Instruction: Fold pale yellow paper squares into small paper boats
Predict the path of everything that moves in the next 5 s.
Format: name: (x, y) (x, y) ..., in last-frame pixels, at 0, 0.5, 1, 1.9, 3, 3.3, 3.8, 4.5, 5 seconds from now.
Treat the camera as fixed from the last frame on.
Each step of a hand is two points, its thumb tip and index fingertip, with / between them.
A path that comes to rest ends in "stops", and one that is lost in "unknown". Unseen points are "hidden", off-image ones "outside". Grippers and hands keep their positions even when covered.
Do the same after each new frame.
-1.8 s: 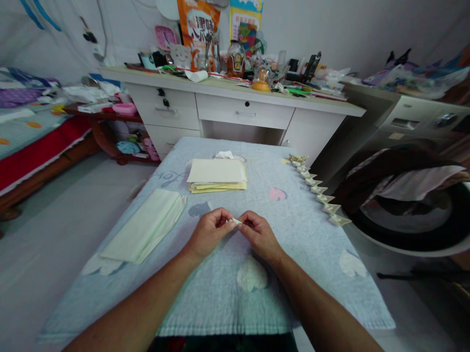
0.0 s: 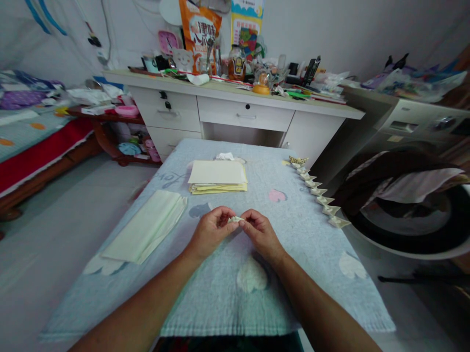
left hand: (238, 223)/(234, 218) (232, 222)/(233, 221) (233, 223)/(235, 224) (228, 211)/(225, 213) (238, 225)/(237, 222) (235, 222)/(233, 225) (236, 224)/(235, 228) (235, 223)/(232, 230) (236, 231)/(241, 221)
right hand: (240, 222)/(242, 226) (240, 225)/(241, 217) (240, 224)/(240, 226) (249, 213)/(249, 216) (237, 226)/(241, 228) (239, 225)/(240, 224) (237, 227)/(239, 229) (241, 221)/(242, 229) (244, 217)/(247, 227)

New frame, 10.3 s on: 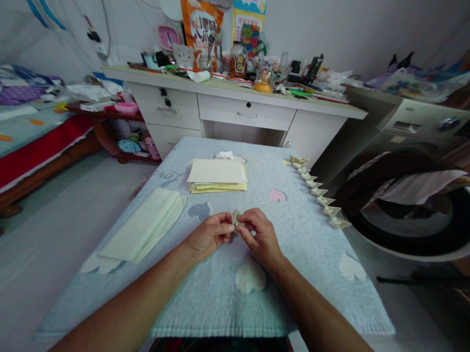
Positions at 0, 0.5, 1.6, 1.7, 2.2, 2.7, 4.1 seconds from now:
small pale yellow paper boat: (236, 220) (235, 220) (238, 224) (237, 225) (237, 223) (237, 226) (296, 231)
right hand: (238, 228)/(236, 225) (238, 227)/(236, 222) (236, 228)/(235, 220) (237, 227)/(234, 221) (244, 227)/(238, 218) (240, 226)/(234, 225) (298, 227)/(293, 228)

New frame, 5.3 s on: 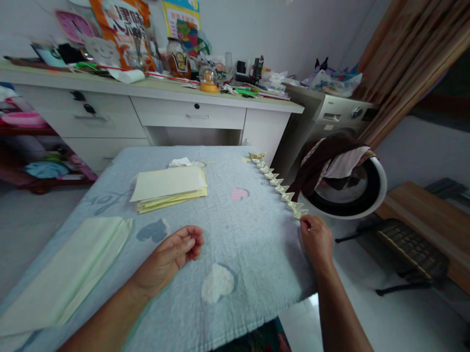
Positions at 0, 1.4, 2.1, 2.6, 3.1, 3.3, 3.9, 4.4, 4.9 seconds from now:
small pale yellow paper boat: (305, 226) (298, 217) stops
creased pale paper square: hidden hidden hidden hidden (161, 196) (161, 197) (160, 196) (156, 188) (200, 219)
left hand: (195, 239)/(201, 233) (184, 227)/(184, 224) (190, 232)/(190, 231) (191, 233)/(192, 233) (191, 233)/(193, 233) (192, 233)/(193, 233) (192, 234)/(192, 234) (191, 233)/(192, 231) (182, 225)/(183, 210)
right hand: (304, 222)/(299, 222) (205, 211)/(205, 207) (196, 186)/(196, 184) (185, 190)/(182, 187) (174, 195)/(175, 196) (173, 196)/(177, 198) (172, 190)/(175, 193) (177, 185)/(177, 186) (210, 200)/(217, 200)

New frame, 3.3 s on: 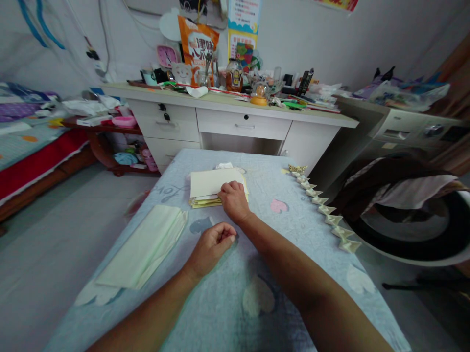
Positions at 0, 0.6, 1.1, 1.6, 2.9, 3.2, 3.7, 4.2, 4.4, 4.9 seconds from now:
creased pale paper square: (209, 196) (208, 195) (211, 189) (246, 225) (239, 237) (240, 243) (234, 243) (240, 244) stops
left hand: (235, 237)/(235, 237) (235, 237)/(235, 238) (234, 236)/(234, 235) (231, 228)/(229, 213) (226, 228)/(225, 217) (229, 231)/(228, 220) (220, 236)/(223, 221) (233, 251)/(235, 230) (232, 247)/(232, 231) (225, 246)/(229, 230)
right hand: (218, 197)/(220, 199) (219, 192)/(220, 195) (228, 189)/(227, 190) (260, 209)/(264, 210) (261, 250)/(253, 219) (259, 250)/(249, 233) (253, 269)/(243, 250) (260, 245)/(255, 242) (259, 242)/(258, 222) (258, 241)/(260, 217)

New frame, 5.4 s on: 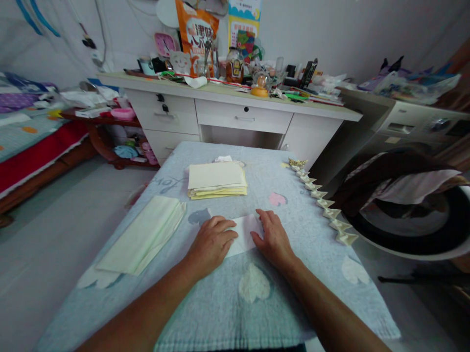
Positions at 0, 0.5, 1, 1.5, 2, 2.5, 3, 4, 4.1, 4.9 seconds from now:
creased pale paper square: (242, 235) (239, 235) (243, 244) (241, 248) (239, 223) (237, 225) (238, 223) (235, 226) stops
left hand: (231, 240)/(239, 238) (231, 238)/(228, 222) (229, 233)/(232, 219) (236, 243)/(234, 236) (232, 225)/(224, 205) (229, 225)/(228, 218) (229, 222)/(227, 224) (227, 219)/(220, 211) (227, 219)/(220, 211) (228, 224)/(229, 212)
right hand: (255, 232)/(255, 211) (255, 234)/(253, 212) (255, 234)/(255, 209) (251, 240)/(249, 224) (249, 217)/(250, 222) (246, 217)/(248, 220) (249, 213)/(251, 222) (247, 218)/(249, 227) stops

